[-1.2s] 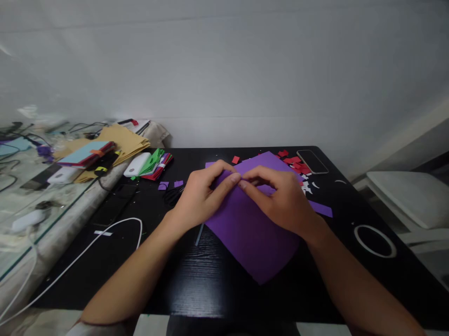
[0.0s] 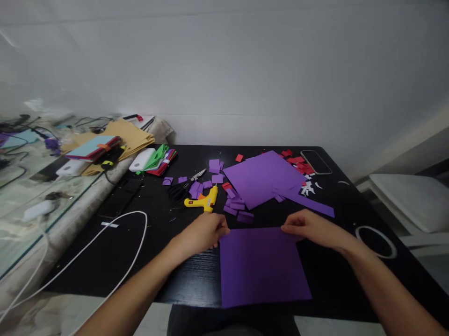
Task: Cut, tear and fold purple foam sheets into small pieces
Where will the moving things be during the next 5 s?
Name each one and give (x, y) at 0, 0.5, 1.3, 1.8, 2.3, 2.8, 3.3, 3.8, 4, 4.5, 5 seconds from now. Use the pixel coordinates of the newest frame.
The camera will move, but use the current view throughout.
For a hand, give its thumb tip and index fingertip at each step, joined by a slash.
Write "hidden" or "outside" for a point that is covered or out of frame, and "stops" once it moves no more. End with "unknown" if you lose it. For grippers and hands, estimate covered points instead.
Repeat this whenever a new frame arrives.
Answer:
purple foam sheet: (262, 264) (257, 261) (259, 263) (259, 263) (259, 263) (259, 263) (259, 263) (259, 263) (259, 263) (256, 262) (249, 227)
left hand: (227, 228)/(226, 235) (249, 266)/(249, 238) (250, 267)/(249, 237) (250, 266)/(248, 238) (246, 264)/(247, 236) (258, 229)/(251, 235) (238, 228)/(233, 241) (218, 229)/(213, 242) (214, 230)/(210, 243) (226, 200)/(226, 205) (241, 218)/(232, 218)
right hand: (279, 226)/(286, 235) (254, 248)/(243, 234) (253, 227)/(256, 234) (272, 226)/(277, 235) (272, 226)/(275, 232) (263, 231)/(266, 235) (262, 231)/(266, 235) (263, 232)/(266, 236) (263, 232)/(264, 233) (260, 243)/(264, 235) (258, 202)/(262, 188)

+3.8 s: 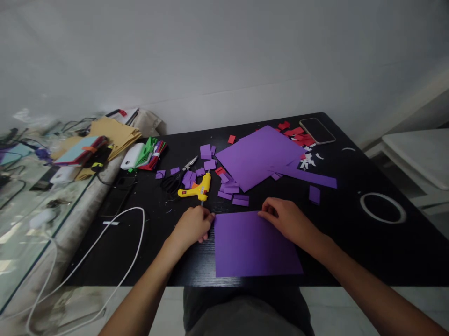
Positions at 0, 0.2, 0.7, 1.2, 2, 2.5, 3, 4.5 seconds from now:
purple foam sheet: (255, 243) (255, 243) (253, 242) (239, 211) (239, 248) (255, 254) (249, 255) (246, 256)
left hand: (215, 215)/(210, 228) (210, 216)/(207, 229) (217, 186)/(219, 191) (233, 202)/(224, 204) (233, 200)/(238, 193) (238, 208)/(232, 213) (237, 212)/(235, 214) (235, 205)/(234, 210)
right hand: (260, 212)/(263, 216) (260, 212)/(261, 213) (258, 223)/(261, 215) (250, 184)/(254, 168) (242, 203)/(245, 199) (249, 207)/(244, 202) (241, 209)/(239, 209) (239, 205)/(241, 210)

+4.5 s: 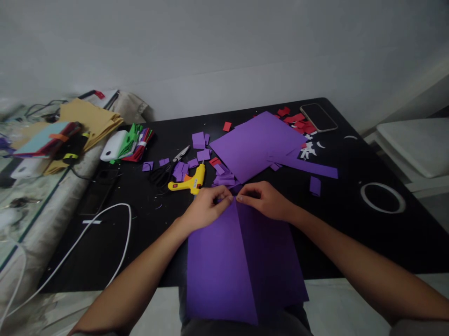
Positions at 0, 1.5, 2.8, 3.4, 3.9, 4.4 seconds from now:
purple foam sheet: (244, 254) (228, 246) (223, 241) (239, 240) (229, 188) (249, 214)
purple foam half sheet: hidden (281, 250) (298, 221) (299, 217) stops
left hand: (231, 199)/(230, 204) (234, 239)/(230, 213) (233, 258)/(236, 230) (198, 212)/(204, 212) (206, 166)/(207, 173) (222, 187)/(219, 185)
right hand: (236, 198)/(238, 204) (259, 228)/(263, 203) (279, 206)/(269, 191) (254, 163)/(235, 186) (270, 152)/(244, 174) (250, 179)/(234, 204)

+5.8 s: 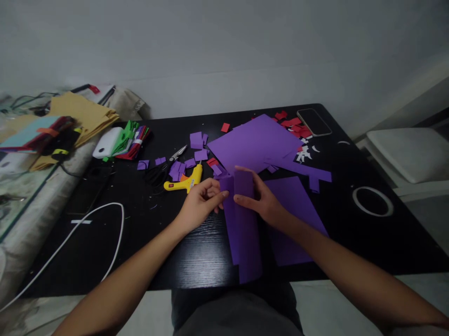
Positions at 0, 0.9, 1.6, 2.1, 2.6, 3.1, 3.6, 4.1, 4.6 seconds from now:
purple foam sheet: (242, 224) (245, 241) (249, 242) (258, 243) stops
left hand: (234, 194)/(223, 193) (238, 203)/(231, 188) (237, 200)/(232, 189) (236, 205)/(234, 192) (234, 204)/(235, 193) (234, 205)/(234, 194) (233, 205)/(233, 194) (233, 204)/(234, 194) (231, 203)/(233, 190)
right hand: (233, 197)/(236, 169) (234, 194)/(235, 186) stops

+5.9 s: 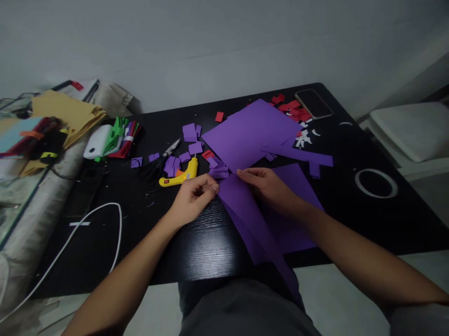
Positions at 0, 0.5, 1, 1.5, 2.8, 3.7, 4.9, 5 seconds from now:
purple foam sheet: (253, 226) (250, 218) (250, 226) (229, 191) (206, 224) (206, 228) (210, 227) (211, 227)
left hand: (220, 186)/(214, 196) (216, 181)/(210, 191) (219, 185)/(214, 193) (199, 167)/(194, 175) (226, 190)/(221, 193) (225, 196)/(222, 196) (227, 191)/(224, 193) (228, 191)/(224, 193)
right hand: (234, 172)/(236, 184) (231, 178)/(235, 186) (223, 197)/(231, 201) (241, 193)/(244, 191) (226, 200)/(227, 187) (227, 199)/(227, 189) (226, 192)/(230, 199) (226, 192)/(230, 197)

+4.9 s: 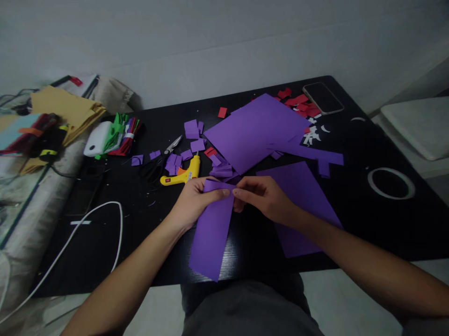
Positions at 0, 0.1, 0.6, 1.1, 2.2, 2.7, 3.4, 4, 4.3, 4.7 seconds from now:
left hand: (231, 191)/(228, 193) (232, 191)/(228, 193) (232, 190)/(229, 192) (234, 190)/(229, 192) (218, 174)/(212, 188) (218, 172)/(215, 183) (220, 173)/(216, 182) (221, 176)/(213, 187) (219, 173)/(216, 181) (231, 186)/(225, 196)
right hand: (231, 193)/(235, 199) (230, 193)/(234, 197) (231, 191)/(233, 197) (233, 189)/(234, 197) (235, 182)/(235, 191) (235, 180)/(236, 189) (233, 185)/(239, 196) (232, 183)/(242, 193) (235, 180)/(242, 190) (234, 185)/(234, 189)

